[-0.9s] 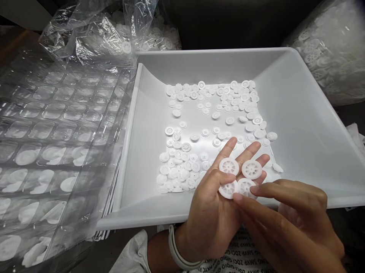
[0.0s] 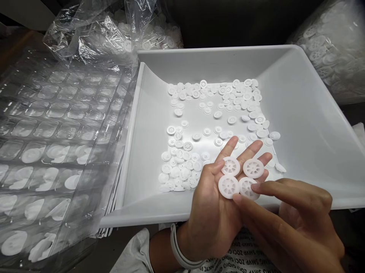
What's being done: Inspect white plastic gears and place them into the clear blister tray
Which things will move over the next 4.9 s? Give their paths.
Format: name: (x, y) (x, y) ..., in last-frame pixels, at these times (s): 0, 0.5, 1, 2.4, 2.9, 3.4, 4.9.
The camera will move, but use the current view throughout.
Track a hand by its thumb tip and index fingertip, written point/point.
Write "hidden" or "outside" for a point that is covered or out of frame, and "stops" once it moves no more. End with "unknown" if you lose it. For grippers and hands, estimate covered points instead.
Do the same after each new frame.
bunch of four white plastic gears: (241, 177) (283, 184) (239, 191) (244, 181) (241, 178) (242, 177) (244, 180)
left hand: (227, 157)/(234, 139) (322, 213)/(312, 143) unknown
right hand: (254, 209)/(240, 201) (326, 191)/(287, 132) (256, 175)/(246, 129) unknown

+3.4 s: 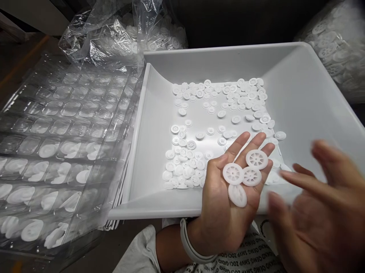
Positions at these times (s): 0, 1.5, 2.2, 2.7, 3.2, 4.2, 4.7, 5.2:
bunch of four white plastic gears: (245, 176) (247, 178) (245, 178) (244, 177) (253, 178) (271, 179) (273, 178) hidden
left hand: (232, 154)/(248, 133) (228, 154)/(249, 134) (227, 154)/(246, 132) (224, 154)/(243, 133) (328, 189)/(317, 129) (281, 181)/(275, 137) (251, 178)/(231, 134) (246, 159)/(256, 135)
right hand: (263, 205)/(277, 182) (337, 190)/(337, 145) (305, 187)/(310, 143) (296, 183)/(305, 142) (322, 180)/(283, 145) (320, 166)/(270, 130) (324, 164)/(277, 129) (268, 175)/(254, 135)

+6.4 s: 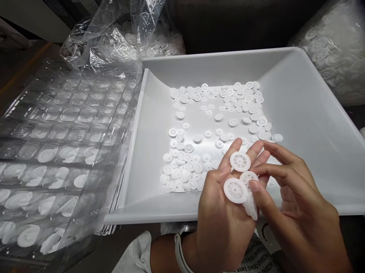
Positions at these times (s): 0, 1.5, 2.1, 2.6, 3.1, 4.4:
bunch of four white plastic gears: (242, 184) (248, 176) (247, 175) (248, 174) (249, 174) (254, 174)
left hand: (231, 161)/(240, 139) (249, 175)/(238, 138) (249, 178)/(236, 142) (253, 177)/(238, 141) (255, 186)/(240, 142) (259, 196)/(245, 139)
right hand: (254, 189)/(253, 179) (259, 194)/(268, 179) (260, 194)/(272, 173) (258, 197)/(275, 173) (257, 198)/(278, 170) (263, 198)/(261, 198)

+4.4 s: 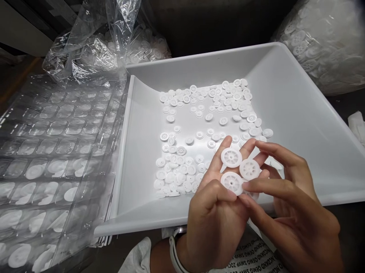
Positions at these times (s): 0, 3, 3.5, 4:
bunch of four white plastic gears: (240, 174) (1, 182) (8, 170) (8, 170)
bunch of six white plastic gears: hidden hidden (181, 185) (227, 185)
left hand: (241, 196)/(230, 139) (14, 167)/(9, 164) unknown

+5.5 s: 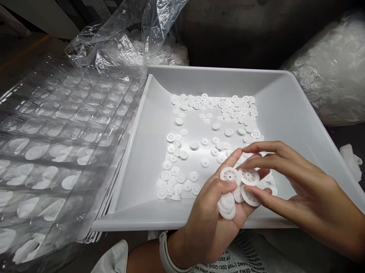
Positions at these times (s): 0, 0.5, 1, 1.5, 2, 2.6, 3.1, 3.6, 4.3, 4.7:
bunch of six white plastic gears: (238, 190) (241, 188) (238, 185) (239, 184) (238, 184) (239, 182) (234, 179) (235, 181) (230, 178) (230, 176)
left hand: (237, 179)/(239, 150) (243, 182)/(250, 153) (237, 180)/(240, 154) (237, 178)/(238, 154) (236, 177)/(239, 155) (230, 171)/(234, 152) (226, 168)/(234, 152) (229, 169)/(233, 152) (222, 165)/(226, 146) (234, 175)/(223, 145)
right hand: (252, 190)/(246, 172) (254, 182)/(252, 154) (260, 198)/(256, 189) (285, 194)/(267, 188) (250, 211)/(244, 196) (268, 210)/(256, 204) (248, 220)/(239, 209) (243, 209)/(238, 189) (245, 202)/(253, 187) (243, 210)/(246, 194)

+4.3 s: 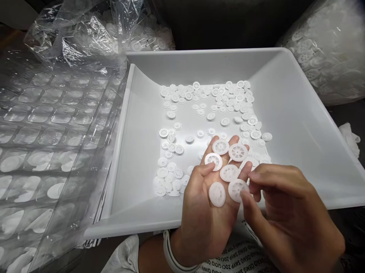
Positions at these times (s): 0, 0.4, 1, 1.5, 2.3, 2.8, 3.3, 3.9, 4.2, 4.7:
bunch of six white plastic gears: (227, 171) (226, 169) (225, 168) (224, 168) (230, 174) (231, 176) (234, 179) (233, 181) (232, 180) (232, 178)
left hand: (217, 157)/(221, 136) (231, 167)/(218, 136) (231, 168)/(215, 135) (225, 167)/(211, 135) (222, 166)/(224, 136) (225, 189)/(226, 134) (228, 207)/(230, 132) (226, 208)/(234, 134) (222, 183)/(230, 134) (221, 171)/(229, 132)
right hand: (244, 194)/(252, 179) (243, 203)/(245, 186) (240, 207)/(243, 186) (240, 205)/(249, 181) (237, 216)/(237, 200) (244, 217)/(247, 200) (243, 221)/(245, 208) (242, 221)/(242, 210) (239, 222)/(240, 206) unknown

